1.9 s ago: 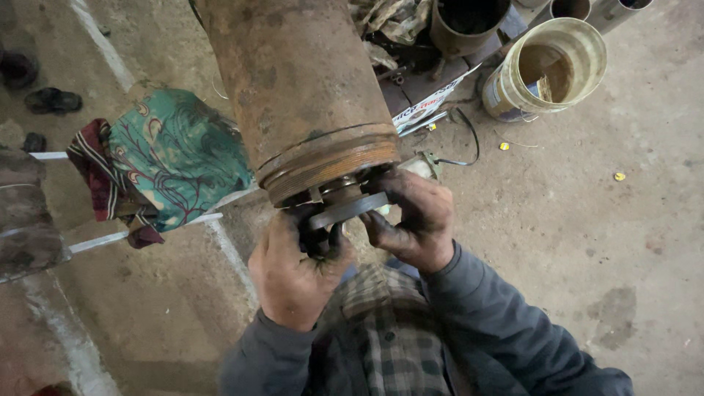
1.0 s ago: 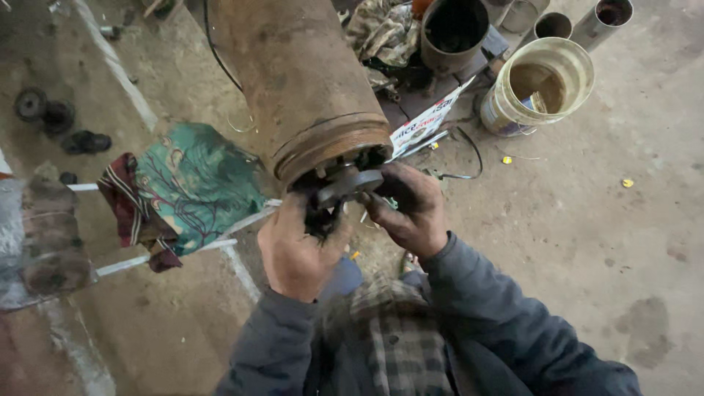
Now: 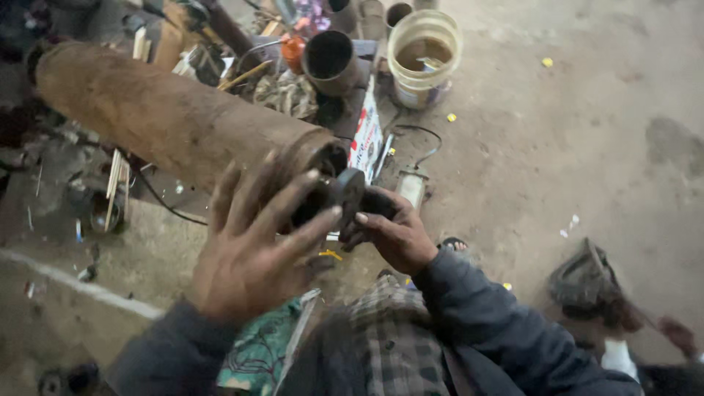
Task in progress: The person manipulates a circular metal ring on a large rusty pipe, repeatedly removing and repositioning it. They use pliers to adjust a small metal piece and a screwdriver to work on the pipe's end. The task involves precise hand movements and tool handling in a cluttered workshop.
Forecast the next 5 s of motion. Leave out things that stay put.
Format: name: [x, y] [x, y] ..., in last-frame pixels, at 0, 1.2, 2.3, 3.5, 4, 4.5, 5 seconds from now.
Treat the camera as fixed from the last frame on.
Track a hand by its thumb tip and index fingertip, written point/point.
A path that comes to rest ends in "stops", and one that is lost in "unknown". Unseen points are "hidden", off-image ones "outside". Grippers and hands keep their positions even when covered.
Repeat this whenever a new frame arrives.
round grey metal disc: [349, 198] hidden [326, 216] hidden [333, 211] [338, 205] [339, 203]
dark metal pliers: hidden hidden [378, 254] [359, 264] [348, 259] [366, 266] [345, 265]
left hand: [319, 259]/[332, 211] [330, 219]/[354, 203] [302, 228]/[343, 201] [306, 227]/[329, 214] [312, 235]/[329, 217] stops
right hand: [362, 216]/[348, 195] [281, 229]/[284, 215] [362, 288]/[388, 240] [335, 289]/[368, 249] [329, 285]/[362, 243] [339, 283]/[370, 247] [324, 286]/[354, 240]

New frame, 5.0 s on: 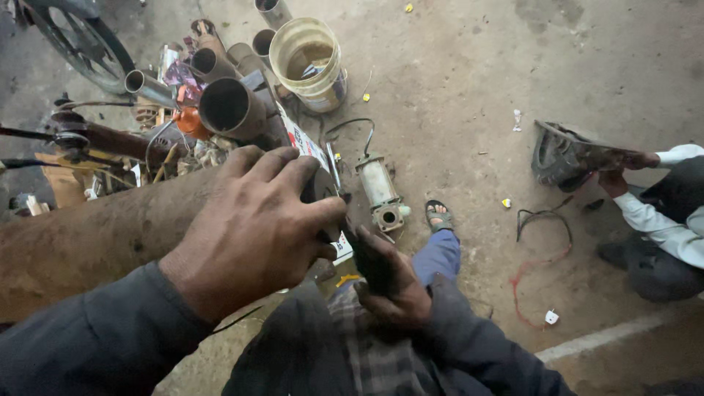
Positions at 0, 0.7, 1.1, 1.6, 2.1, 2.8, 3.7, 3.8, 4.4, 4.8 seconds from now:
round grey metal disc: [328, 196] [328, 195] [328, 211] [328, 206] [325, 200] hidden hidden hidden [314, 189] [314, 189]
dark metal pliers: [367, 257] [370, 255] [396, 239] [373, 233] [382, 216] [431, 138] hidden hidden hidden [482, 174]
green-handled screwdriver: hidden hidden hidden hidden hidden hidden [202, 309] [204, 303] [209, 311] [323, 305]
left hand: [324, 243]/[331, 213] [325, 244]/[328, 216] [319, 243]/[337, 169] [315, 233]/[333, 110] [317, 205]/[324, 94] [366, 260]/[346, 194] [198, 292]/[204, 295] [201, 286]/[206, 287] [210, 284]/[213, 284] [335, 279]/[329, 284]
right hand: [363, 290]/[361, 229] [368, 286]/[368, 230] [383, 276]/[395, 215] [385, 255]/[368, 206] [402, 234]/[368, 189] [412, 183]/[405, 133] [342, 226]/[351, 182] [341, 229]/[349, 188] [380, 208]/[385, 176] [474, 203]/[470, 181]

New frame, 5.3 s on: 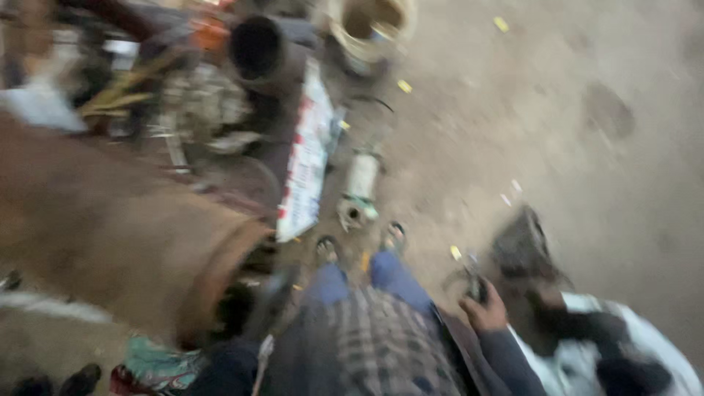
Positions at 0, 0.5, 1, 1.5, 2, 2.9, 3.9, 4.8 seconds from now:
dark metal pliers: [475, 284] outside outside outside outside hidden [400, 334] [504, 360]
green-handled screwdriver: [261, 288] [280, 270] [243, 290] [231, 350] [260, 394] [251, 382] outside [404, 383]
left hand: [298, 275]/[291, 271] [308, 263]/[307, 255] [268, 292]/[263, 277] [257, 340]/[251, 340] [288, 378]/[274, 370] [274, 377]/[264, 358] outside outside
right hand: [454, 288]/[467, 262] [465, 389]/[486, 380] outside [459, 393]/outside [516, 395]/outside [533, 345]/[522, 339] [372, 390]/[380, 360] [438, 361]/[450, 338]

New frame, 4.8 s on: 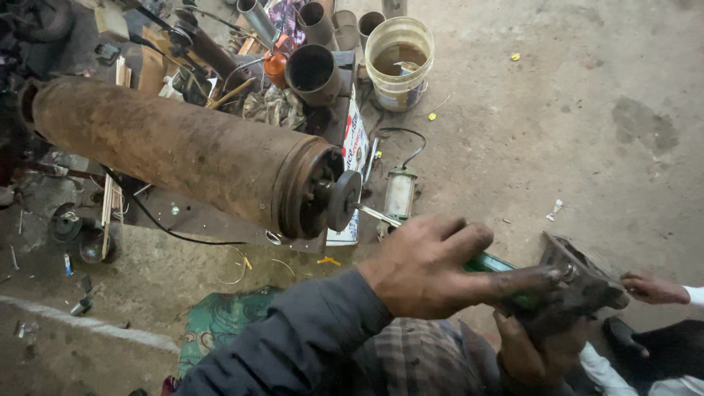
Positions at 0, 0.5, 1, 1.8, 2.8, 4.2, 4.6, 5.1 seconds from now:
dark metal pliers: [572, 303] [576, 315] [616, 323] [577, 300] [529, 266] hidden outside [482, 337]
green-handled screwdriver: [468, 259] [461, 253] [460, 251] [460, 241] [463, 225] [431, 295] [432, 296] [426, 296]
left hand: [487, 284]/[547, 282] [483, 280]/[532, 267] [485, 288]/[511, 239] [489, 284]/[512, 236] [490, 256]/[504, 204] [447, 309]/[457, 315] [441, 311]/[457, 314] [430, 315]/[459, 310]
right hand: [499, 313]/[509, 291] [511, 306]/[524, 288] [508, 301]/[532, 290] [509, 301]/[536, 272] [531, 272]/[536, 253] [488, 341]/[522, 334] [465, 339]/[498, 333] [437, 339]/[455, 323]

